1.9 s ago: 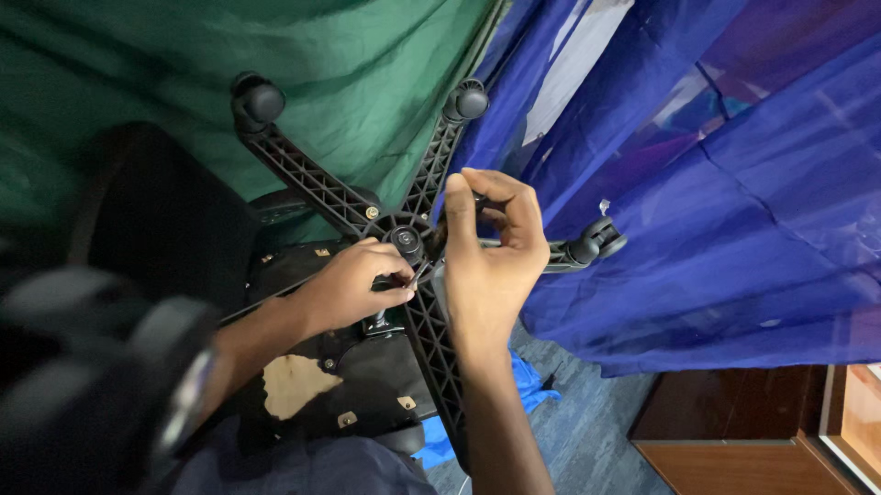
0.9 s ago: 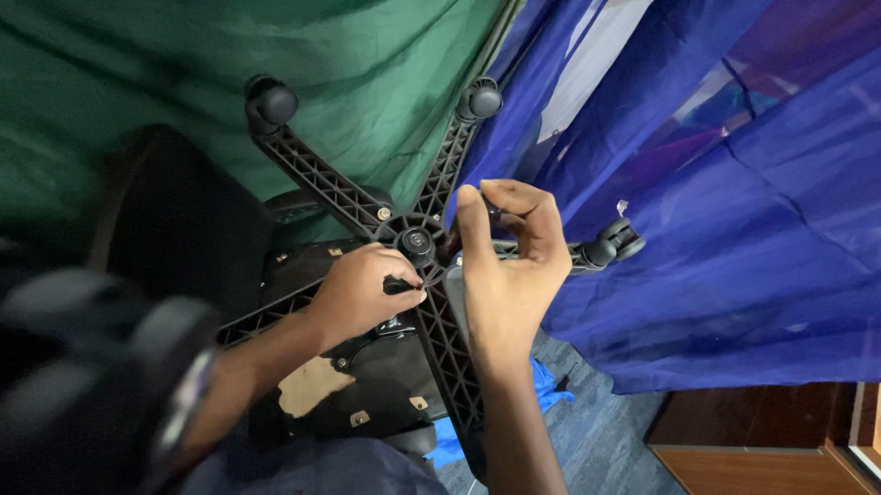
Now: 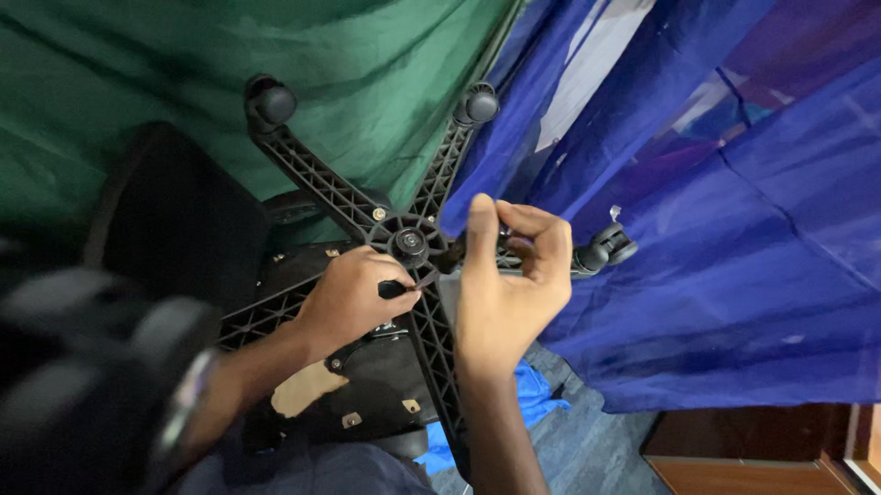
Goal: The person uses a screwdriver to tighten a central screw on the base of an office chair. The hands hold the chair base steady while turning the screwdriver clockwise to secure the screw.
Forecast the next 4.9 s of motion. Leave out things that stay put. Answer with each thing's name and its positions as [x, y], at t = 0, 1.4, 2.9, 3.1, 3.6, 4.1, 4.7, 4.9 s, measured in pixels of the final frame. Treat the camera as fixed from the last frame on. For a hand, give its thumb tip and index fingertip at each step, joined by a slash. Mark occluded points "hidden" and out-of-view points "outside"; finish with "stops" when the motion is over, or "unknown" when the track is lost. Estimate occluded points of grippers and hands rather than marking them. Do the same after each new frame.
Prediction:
black-handled screwdriver: [454, 256] [455, 254] [455, 248] [457, 243] [457, 249] [457, 248] [459, 234] [455, 226]
right hand: [482, 203]/[502, 217] [477, 204]/[495, 200] [480, 188]/[497, 200] [490, 197]/[502, 184] [480, 199]/[497, 200] [473, 203]/[496, 211] [441, 198]/[471, 195] [455, 193]/[477, 182]

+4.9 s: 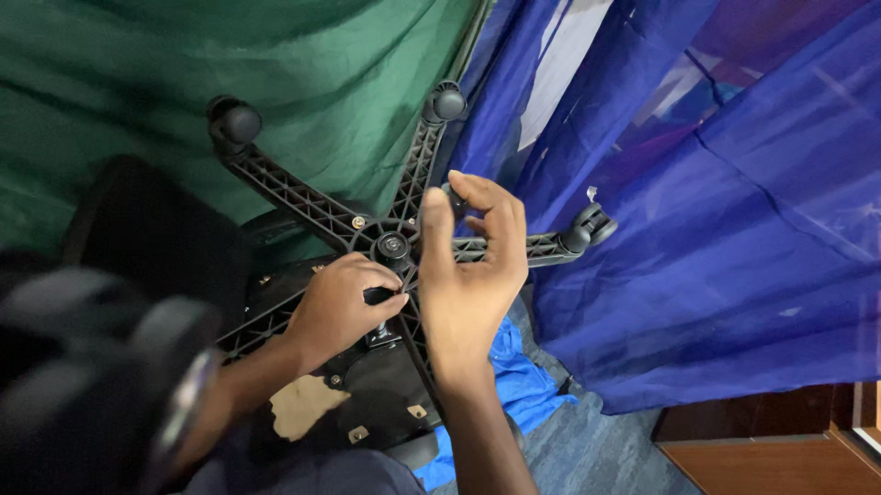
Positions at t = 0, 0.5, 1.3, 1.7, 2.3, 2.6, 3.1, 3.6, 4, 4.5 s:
black-handled screwdriver: [438, 226] [454, 230] [447, 239] [438, 227] [437, 236] [420, 231] [433, 241] [430, 240] [438, 243] [430, 248]
small metal screw: [403, 290] [400, 288] [397, 295] [396, 293] [392, 296] [391, 296] [391, 295] [390, 295] [385, 295] hidden
left hand: [403, 301]/[398, 289] [403, 299]/[391, 287] [398, 307]/[387, 293] stops
right hand: [434, 194]/[455, 181] [452, 202]/[469, 191] [445, 202]/[461, 203] [424, 190]/[445, 192] [422, 202]/[439, 199] [396, 203]/[409, 194] [416, 208]/[435, 208] [407, 217]/[425, 213] [416, 210]/[436, 211] [403, 221]/[422, 215]

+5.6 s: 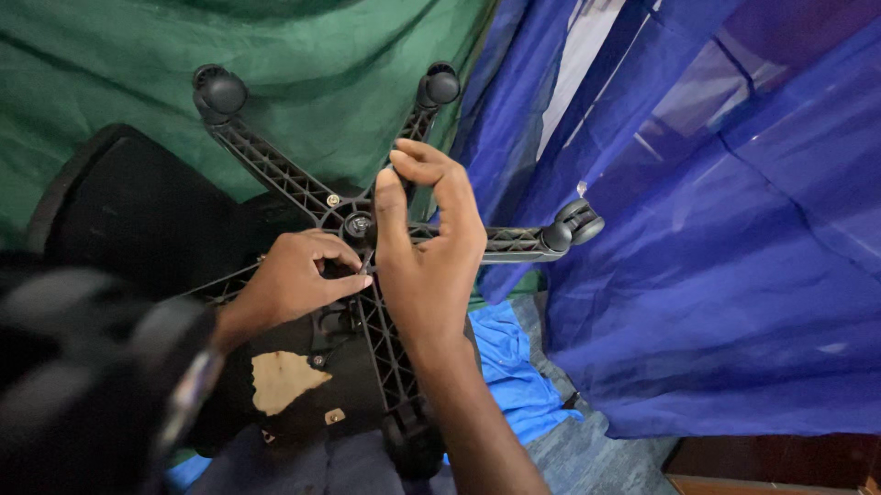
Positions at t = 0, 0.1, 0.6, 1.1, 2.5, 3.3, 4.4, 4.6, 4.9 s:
right hand: [387, 178]/[399, 173] [386, 171]/[401, 164] [360, 168]/[390, 170] [360, 163]/[382, 162] [391, 186]/[405, 172] [370, 174]/[377, 164] [364, 156]/[382, 154] [376, 160]/[384, 143] [375, 154]/[388, 149]

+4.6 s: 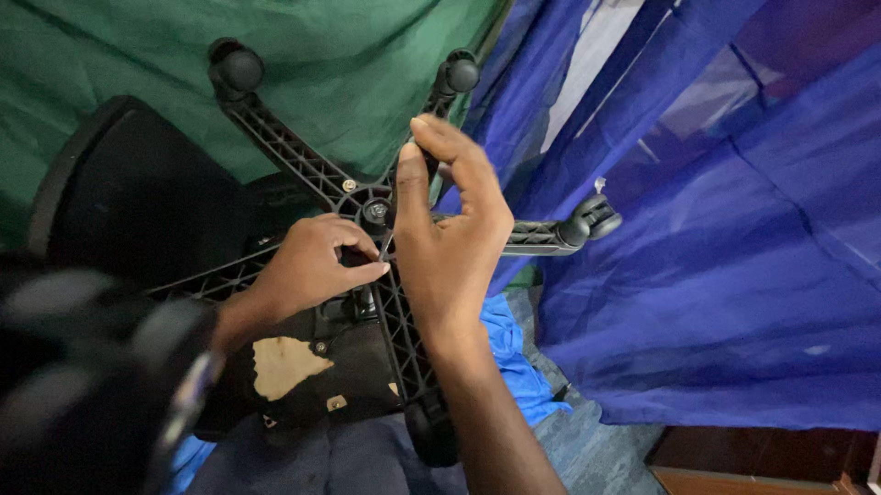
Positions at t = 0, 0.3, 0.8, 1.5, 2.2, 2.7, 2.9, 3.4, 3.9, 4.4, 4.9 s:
right hand: [410, 150]/[419, 133] [408, 144]/[422, 140] [400, 157]/[412, 142] [404, 143]/[427, 152] [398, 148]/[416, 142] [399, 147]/[423, 154] [408, 145]/[422, 138] [400, 162]/[414, 142] [416, 155]/[427, 143] [394, 154]/[411, 150] [387, 158]/[411, 160]

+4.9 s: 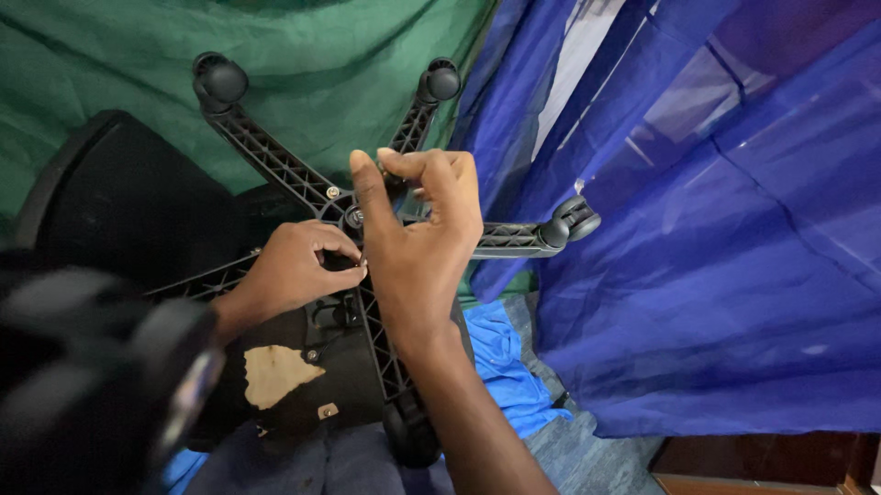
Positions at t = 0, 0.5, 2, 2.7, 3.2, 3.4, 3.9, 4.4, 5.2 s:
right hand: [363, 164]/[386, 166] [358, 160]/[380, 162] [381, 163]/[395, 154] [370, 154]/[392, 162] [379, 157]/[399, 161] [364, 158]/[381, 156] [366, 162]/[385, 158] [364, 169]/[386, 171] [359, 153]/[380, 154]

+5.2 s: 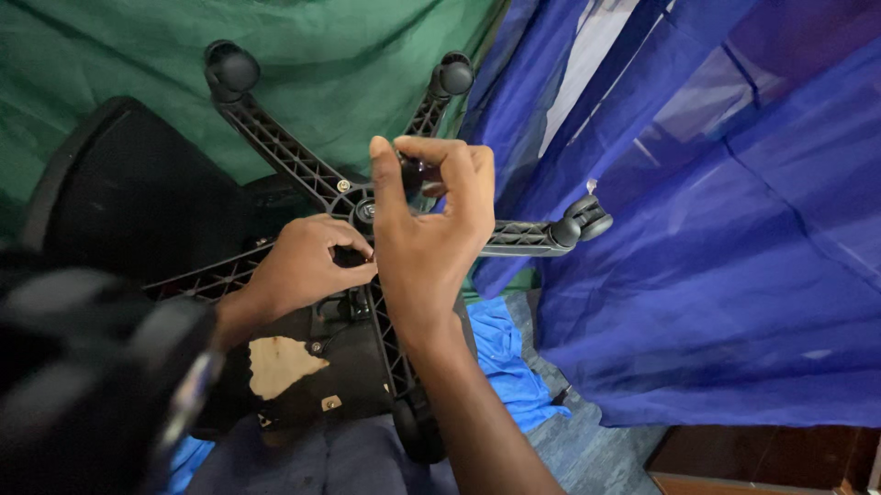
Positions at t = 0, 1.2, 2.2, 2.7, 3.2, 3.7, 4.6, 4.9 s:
right hand: [380, 145]/[402, 147] [408, 157]/[419, 146] [383, 146]/[404, 149] [385, 158]/[409, 160] [391, 154]/[414, 156] [397, 158]/[415, 149] [405, 151]/[419, 142] [396, 155]/[416, 158]

